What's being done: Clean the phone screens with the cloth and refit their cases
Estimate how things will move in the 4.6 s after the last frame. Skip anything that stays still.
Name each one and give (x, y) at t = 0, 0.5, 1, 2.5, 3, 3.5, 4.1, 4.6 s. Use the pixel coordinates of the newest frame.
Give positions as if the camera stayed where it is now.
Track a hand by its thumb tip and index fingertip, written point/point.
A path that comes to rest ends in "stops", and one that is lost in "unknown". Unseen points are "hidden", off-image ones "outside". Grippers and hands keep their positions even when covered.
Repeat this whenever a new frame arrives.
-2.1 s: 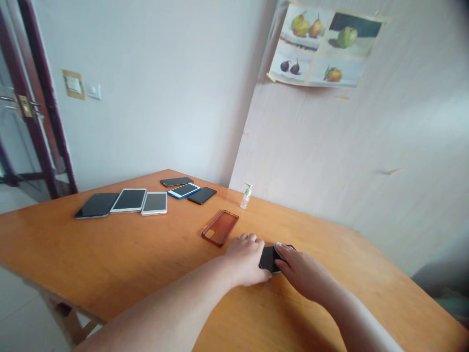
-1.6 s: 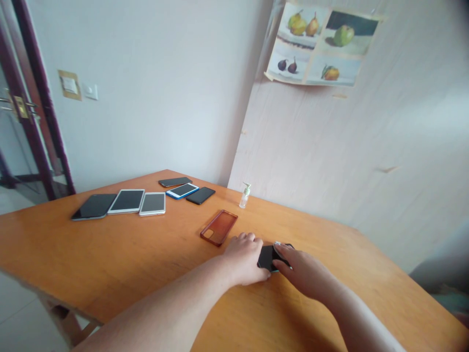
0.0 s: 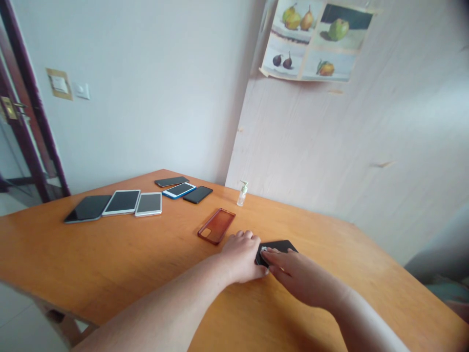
small grey-white cloth: (264, 250) (264, 250) (264, 243) (276, 240) (276, 245) (282, 246) (282, 248) (278, 250)
right hand: (274, 266)/(263, 262) (274, 264)/(265, 262) (272, 256)/(260, 250) (274, 257)/(271, 245) (278, 258)/(276, 260) (283, 256)/(284, 261) (281, 260)/(286, 265) (278, 263)/(280, 265)

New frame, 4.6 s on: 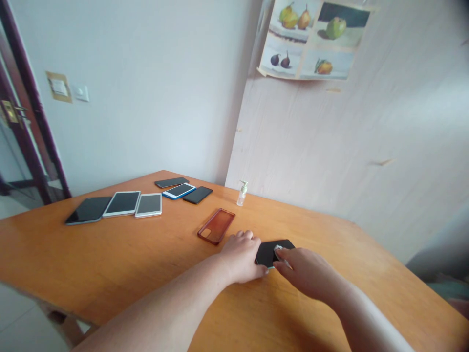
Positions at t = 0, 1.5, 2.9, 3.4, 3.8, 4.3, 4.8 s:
black smartphone: (270, 253) (270, 251) (272, 250) (279, 252) (274, 254) (272, 250) (278, 233)
left hand: (268, 272)/(257, 253) (268, 272)/(258, 253) (268, 272)/(258, 253) (267, 271)/(258, 252) (264, 270)/(258, 252) (257, 256)/(258, 245) (244, 232)/(235, 222)
right hand: (278, 262)/(281, 264) (276, 264)/(277, 270) (279, 263)/(282, 275) (309, 252)/(307, 255) (290, 251)/(280, 244) (279, 261)/(273, 242) (288, 239)/(292, 232)

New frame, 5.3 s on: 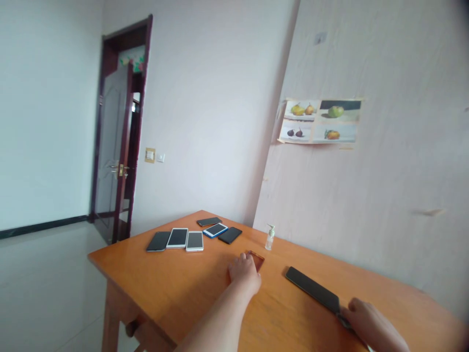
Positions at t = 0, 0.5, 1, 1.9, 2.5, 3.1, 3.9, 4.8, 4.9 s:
translucent amber phone case: (252, 263) (265, 275) outside outside outside outside outside outside outside
small grey-white cloth: (344, 321) (352, 347) outside outside hidden hidden hidden hidden hidden
left hand: (258, 276)/(251, 260) (268, 291)/(260, 272) outside/(317, 351) outside/(278, 331) outside/(281, 335) outside/(283, 343) outside outside outside
right hand: (344, 307)/(351, 320) (351, 325)/(354, 336) outside outside outside outside outside outside outside

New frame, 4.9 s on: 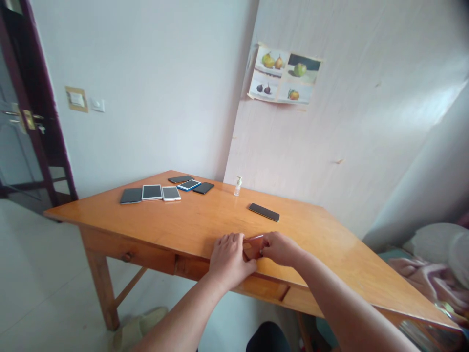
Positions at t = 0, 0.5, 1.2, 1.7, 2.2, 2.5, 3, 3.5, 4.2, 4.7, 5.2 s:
small grey-white cloth: hidden (277, 244) hidden hidden (270, 236) (265, 240) (256, 249) (261, 248) (255, 246) (263, 242) (270, 239)
right hand: (267, 253)/(266, 255) (275, 245)/(278, 248) (271, 234)/(271, 237) (261, 238)/(259, 242) (273, 233)/(274, 238) (258, 245)/(259, 247) (263, 250)/(263, 253) (266, 249)/(266, 252) (261, 247)/(261, 250) (264, 238)/(262, 240) (275, 236)/(275, 238)

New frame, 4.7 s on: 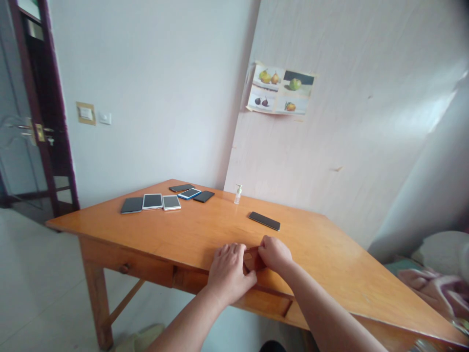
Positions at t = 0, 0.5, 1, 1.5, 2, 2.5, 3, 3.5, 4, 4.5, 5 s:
translucent amber phone case: (254, 258) (258, 258) (260, 258) (257, 258) (250, 259) (254, 257) (258, 256) (266, 255) (253, 258) (259, 257) (254, 257)
small grey-white cloth: (264, 253) (271, 249) (274, 257) (267, 253) (252, 251) (261, 249) (269, 247) (263, 249) (256, 252) (272, 247) hidden
right hand: (264, 248)/(263, 250) (276, 246)/(276, 247) (276, 253)/(280, 259) (270, 249)/(272, 255) (257, 247)/(258, 250) (262, 247)/(262, 252) (273, 245)/(272, 245) (253, 256)/(250, 256) (258, 253)/(259, 253) (276, 248)/(276, 250) (265, 257)/(266, 258)

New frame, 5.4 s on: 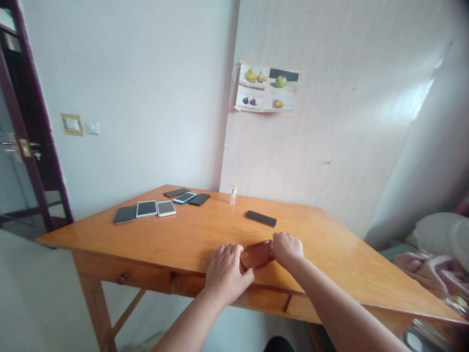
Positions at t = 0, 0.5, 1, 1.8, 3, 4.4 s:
translucent amber phone case: (256, 255) (252, 257) (262, 250) (257, 255) (250, 258) (252, 239)
small grey-white cloth: hidden hidden hidden hidden (253, 254) (279, 242)
left hand: (246, 271)/(244, 258) (246, 271)/(244, 259) (245, 270)/(242, 257) (246, 271)/(243, 253) (245, 271)/(241, 248) (230, 237)/(229, 245)
right hand: (276, 243)/(276, 244) (262, 241)/(262, 244) (246, 255)/(246, 258) (277, 249)/(276, 250) (259, 245)/(259, 246) (289, 241)/(284, 244)

